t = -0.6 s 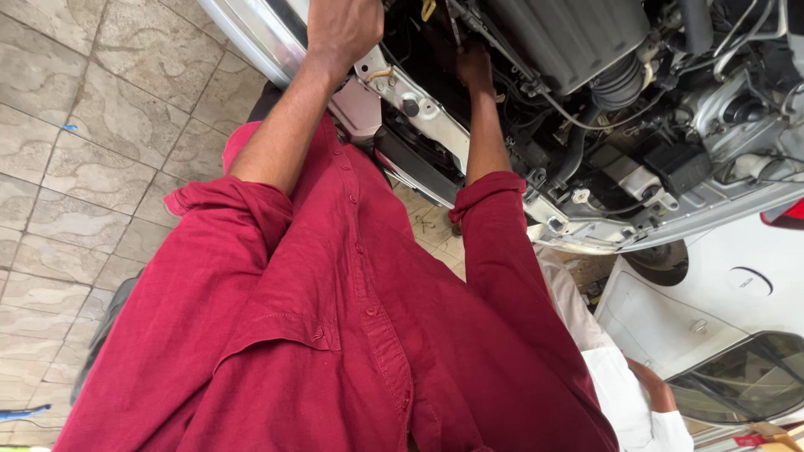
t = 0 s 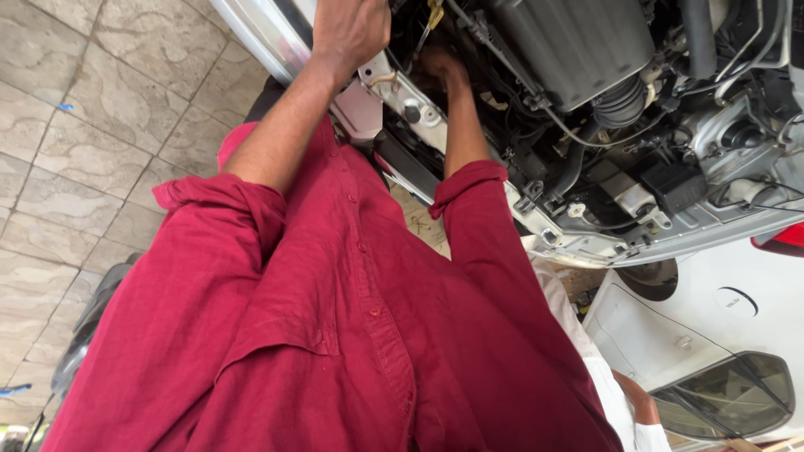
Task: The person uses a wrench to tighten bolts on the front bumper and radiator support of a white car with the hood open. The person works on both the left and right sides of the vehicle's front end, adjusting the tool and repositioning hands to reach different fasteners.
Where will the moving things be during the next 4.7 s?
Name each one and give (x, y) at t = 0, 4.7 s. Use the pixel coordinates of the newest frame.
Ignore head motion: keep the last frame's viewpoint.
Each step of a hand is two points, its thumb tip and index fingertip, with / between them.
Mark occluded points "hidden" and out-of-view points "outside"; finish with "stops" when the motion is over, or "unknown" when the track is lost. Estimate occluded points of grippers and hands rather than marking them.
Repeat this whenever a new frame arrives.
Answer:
right hand: (409, 53)/(403, 63) (460, 97)/(462, 93)

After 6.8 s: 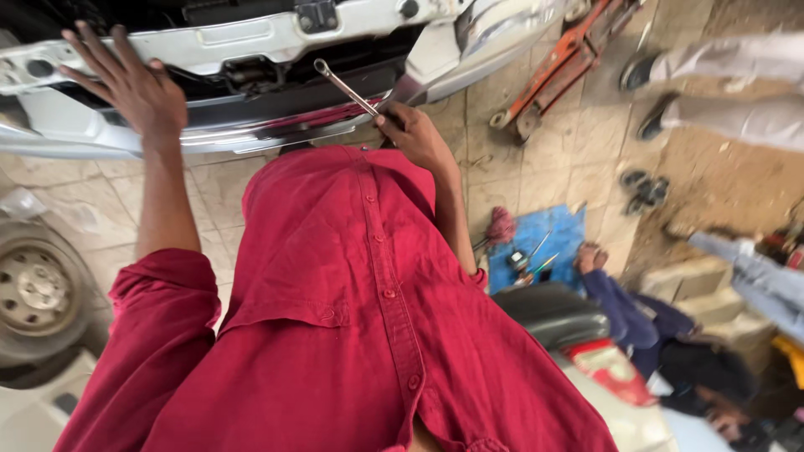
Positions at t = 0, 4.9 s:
silver metal wrench: (350, 93) (205, 33)
left hand: (137, 49)/(112, 19) (163, 38)/(159, 42)
right hand: (378, 119)/(383, 119) (216, 35)/(227, 44)

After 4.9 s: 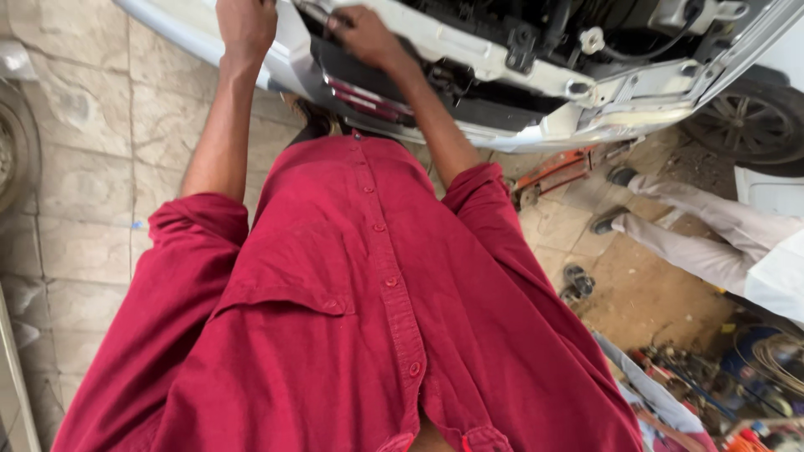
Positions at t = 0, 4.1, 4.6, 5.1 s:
silver metal wrench: (317, 14) (307, 55) (313, 63) (312, 50)
right hand: (327, 21)/(330, 31) (310, 63)/(313, 83) (321, 68)/(324, 82) (324, 61)/(331, 76)

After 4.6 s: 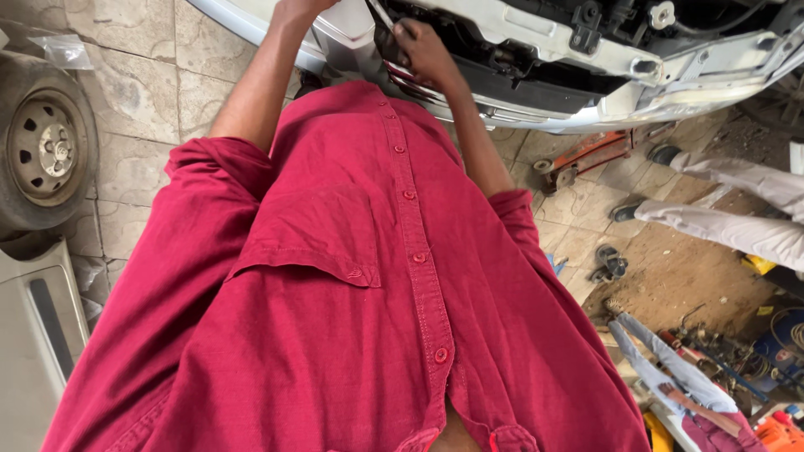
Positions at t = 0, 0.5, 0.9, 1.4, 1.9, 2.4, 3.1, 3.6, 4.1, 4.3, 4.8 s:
silver metal wrench: (384, 19) (382, 7) outside outside outside outside outside outside outside outside outside
right hand: (394, 25)/(394, 41) (393, 18)/(398, 37) (392, 5)/(396, 25) (394, 0)/(400, 21) (393, 1)/(399, 11) outside/(412, 4) (401, 4)/(409, 13) (391, 13)/(397, 29) outside/(415, 11) (395, 7)/(403, 26) outside/(416, 8)

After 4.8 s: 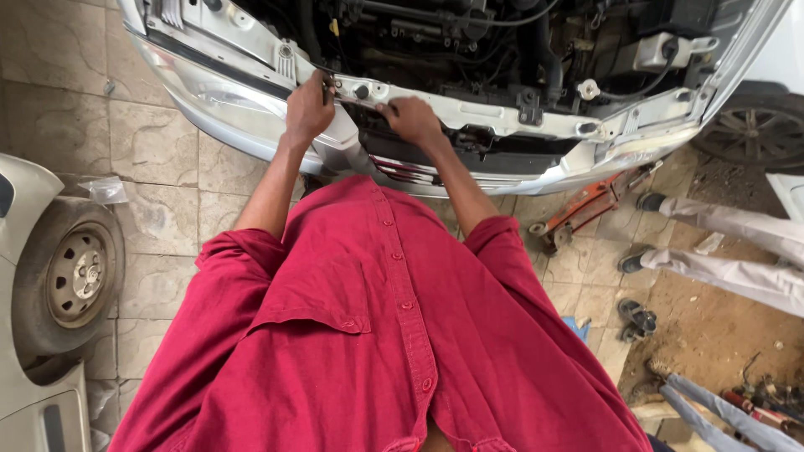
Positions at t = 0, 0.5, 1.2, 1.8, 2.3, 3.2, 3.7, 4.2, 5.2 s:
silver metal wrench: (364, 104) (357, 114) (355, 113) (359, 119) (365, 110) (370, 127) (372, 133) (367, 131) (360, 124)
left hand: (332, 90)/(326, 83) (332, 91)/(324, 83) (330, 90)/(324, 82) (336, 93)/(328, 80) (335, 90)/(328, 84) (352, 100)/(350, 99) (353, 104)/(345, 104) (354, 98)/(348, 95) (353, 93)/(351, 88)
right hand: (379, 108)/(391, 117) (372, 124)/(384, 140) (370, 123)/(382, 136) (375, 125)/(384, 140) (379, 119)/(392, 133) (384, 142)/(386, 165) (385, 148)/(390, 170) (375, 142)/(380, 167) (366, 142)/(367, 150)

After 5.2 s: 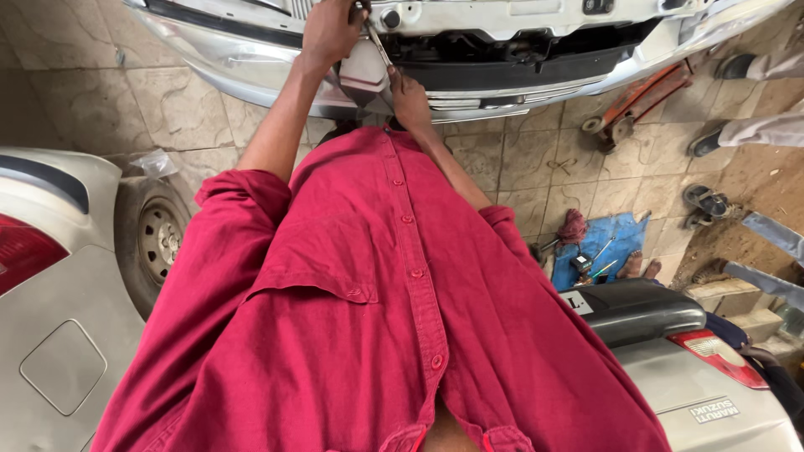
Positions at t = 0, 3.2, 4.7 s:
silver metal wrench: (381, 50) (363, 48) (262, 28)
left hand: (364, 14)/(361, 8) outside (209, 10)/outside
right hand: (390, 73)/(393, 81) (374, 66)/(374, 62) (280, 56)/(284, 67)

